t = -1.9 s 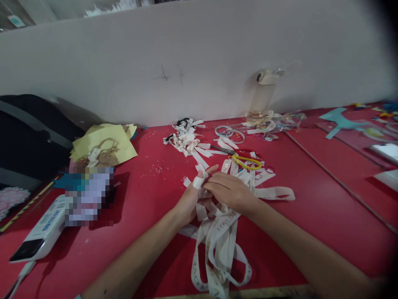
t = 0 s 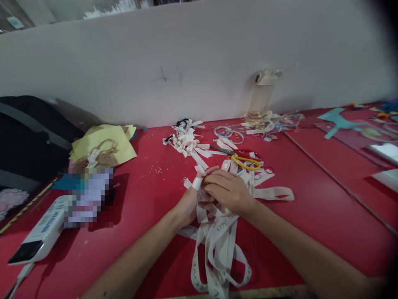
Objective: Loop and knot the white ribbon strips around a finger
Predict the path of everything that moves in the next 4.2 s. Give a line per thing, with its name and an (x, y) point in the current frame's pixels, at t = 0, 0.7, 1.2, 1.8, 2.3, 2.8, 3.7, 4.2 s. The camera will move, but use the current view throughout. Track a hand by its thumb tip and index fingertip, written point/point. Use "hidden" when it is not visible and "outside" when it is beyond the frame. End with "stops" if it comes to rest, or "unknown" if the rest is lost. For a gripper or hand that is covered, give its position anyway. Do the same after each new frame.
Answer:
left hand: (200, 171)/(211, 185) (202, 173)/(213, 178) (201, 172)/(205, 191) (206, 176)/(206, 194) (205, 176)/(207, 194) (207, 176)/(212, 196) (209, 178)/(209, 194) (208, 178)/(209, 192)

